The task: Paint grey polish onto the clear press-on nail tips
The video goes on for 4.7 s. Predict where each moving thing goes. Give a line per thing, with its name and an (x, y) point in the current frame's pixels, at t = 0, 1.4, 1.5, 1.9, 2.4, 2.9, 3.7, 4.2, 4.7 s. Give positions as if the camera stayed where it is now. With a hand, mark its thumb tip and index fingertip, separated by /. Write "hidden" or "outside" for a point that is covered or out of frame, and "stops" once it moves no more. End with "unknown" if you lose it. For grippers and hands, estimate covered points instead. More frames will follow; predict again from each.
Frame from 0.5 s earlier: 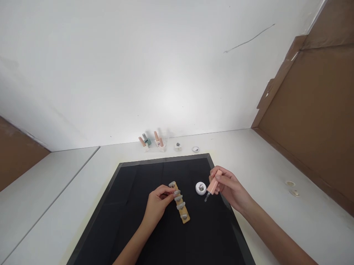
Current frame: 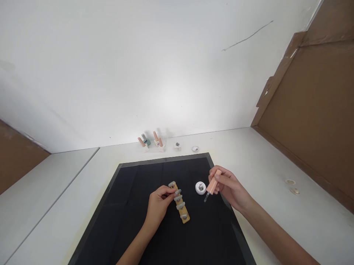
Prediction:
press-on nail tip on metal peg: (172, 184) (172, 184) (172, 184) (172, 184) (172, 184) (174, 184) (172, 182) (160, 182) (191, 200)
left hand: (177, 192)/(178, 192) (178, 192)/(177, 195) (178, 192)/(177, 194) (178, 193)/(178, 193) (178, 192)/(178, 195) (174, 186)/(174, 182) (176, 183)/(174, 185) (166, 180)/(164, 180) (191, 201)/(192, 204)

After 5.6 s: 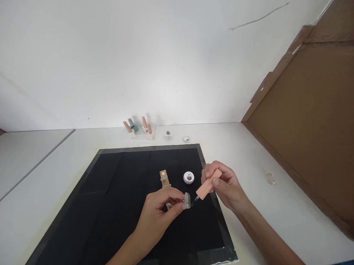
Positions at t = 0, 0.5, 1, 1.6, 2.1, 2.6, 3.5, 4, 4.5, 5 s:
polish brush with peach cap: (207, 186) (205, 187) (208, 179) (205, 186) (208, 181) (205, 187) (206, 187) (205, 185) (205, 182) (208, 185)
press-on nail tip on metal peg: (187, 200) (187, 202) (187, 203) (188, 204) (188, 207) stops
left hand: (187, 201)/(187, 203) (188, 205)/(187, 207) (191, 205)/(188, 208) (191, 208)/(188, 210) (191, 212)/(188, 214) (195, 214)/(189, 216) (195, 214)/(189, 216) (195, 214)/(189, 217) (194, 213)/(189, 215) (194, 211)/(189, 213)
right hand: (212, 178)/(208, 180) (209, 180)/(206, 180) (211, 170)/(208, 173) (208, 179)/(205, 179) (212, 172)/(209, 175) (208, 178)/(205, 180) (208, 177)/(205, 180) (206, 177)/(204, 179) (207, 172)/(204, 175) (210, 175)/(207, 178)

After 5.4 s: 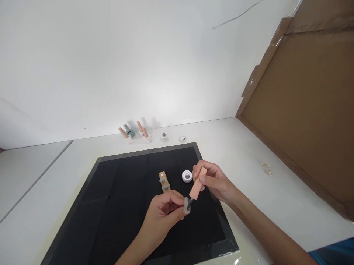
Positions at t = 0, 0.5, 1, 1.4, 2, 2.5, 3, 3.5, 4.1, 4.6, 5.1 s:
polish brush with peach cap: (197, 185) (199, 179) (202, 190) (201, 189) (200, 182) (203, 193) (202, 189) (202, 182) (204, 192) (202, 188) (203, 175)
press-on nail tip on metal peg: (187, 206) (188, 210) (189, 209) (192, 211) (193, 214) (194, 211) (196, 213) (197, 216) (195, 211) (198, 215) (189, 217)
left hand: (190, 209)/(187, 209) (190, 211)/(186, 211) (190, 209)/(187, 210) (192, 213)/(187, 213) (193, 216)/(187, 216) (193, 216)/(188, 214) (194, 220)/(189, 218) (194, 222)/(190, 220) (194, 220)/(188, 218) (196, 226)/(190, 223) (191, 218)/(186, 213)
right hand: (198, 177)/(197, 180) (200, 170)/(199, 173) (204, 185)/(202, 184) (201, 183)/(200, 182) (200, 175)/(199, 177) (203, 189)/(203, 187) (202, 184)/(202, 183) (203, 174)/(202, 175) (204, 187)/(205, 185) (201, 182)/(202, 182) (204, 165)/(204, 168)

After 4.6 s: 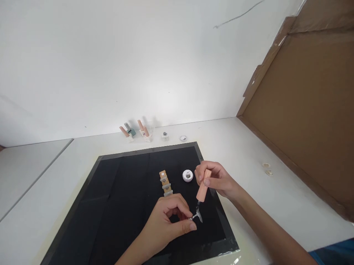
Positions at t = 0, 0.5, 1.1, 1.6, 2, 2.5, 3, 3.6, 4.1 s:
polish brush with peach cap: (203, 188) (205, 175) (203, 188) (201, 188) (203, 188) (201, 189) (203, 189) (201, 184) (198, 189)
press-on nail tip on metal peg: (199, 215) (190, 217) (187, 204) (188, 206) (188, 206) (190, 207) (190, 207) (189, 209) (186, 209)
left hand: (197, 226)/(191, 222) (192, 217)/(187, 212) (188, 208)/(180, 206) (189, 210)/(181, 208) (189, 210)/(181, 208) (190, 212)/(183, 210) (191, 212)/(183, 211) (192, 212)/(186, 211) (191, 211)/(188, 210)
right hand: (202, 182)/(203, 181) (205, 165)/(205, 168) (205, 181)/(202, 181) (203, 182)/(201, 181) (205, 180)/(203, 180) (202, 182)/(201, 181) (204, 182)/(202, 181) (202, 175)/(201, 177) (200, 182)/(197, 182)

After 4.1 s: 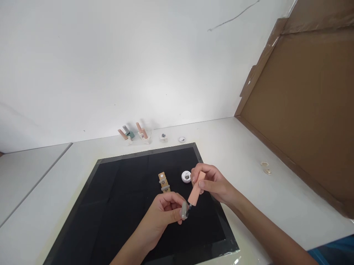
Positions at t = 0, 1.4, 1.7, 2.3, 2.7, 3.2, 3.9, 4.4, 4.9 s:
polish brush with peach cap: (196, 191) (195, 183) (193, 186) (195, 185) (198, 183) (200, 184) (196, 189) (196, 184) (194, 186)
press-on nail tip on metal peg: (185, 211) (180, 199) (179, 199) (178, 199) (177, 198) (175, 202) (178, 207) (177, 207) (175, 202)
left hand: (190, 212)/(186, 212) (183, 201)/(184, 208) (182, 202)/(185, 207) (181, 201)/(183, 207) (180, 201)/(182, 207) (180, 203)/(177, 203) (182, 208)/(176, 206) (181, 208)/(175, 204) (178, 205)/(174, 202)
right hand: (197, 184)/(195, 183) (203, 181)/(200, 178) (200, 187)/(198, 184) (202, 185)/(201, 183) (206, 182)/(204, 181) (204, 178)/(202, 178) (199, 183)/(197, 181) (200, 178)/(197, 177) (200, 184)/(198, 180)

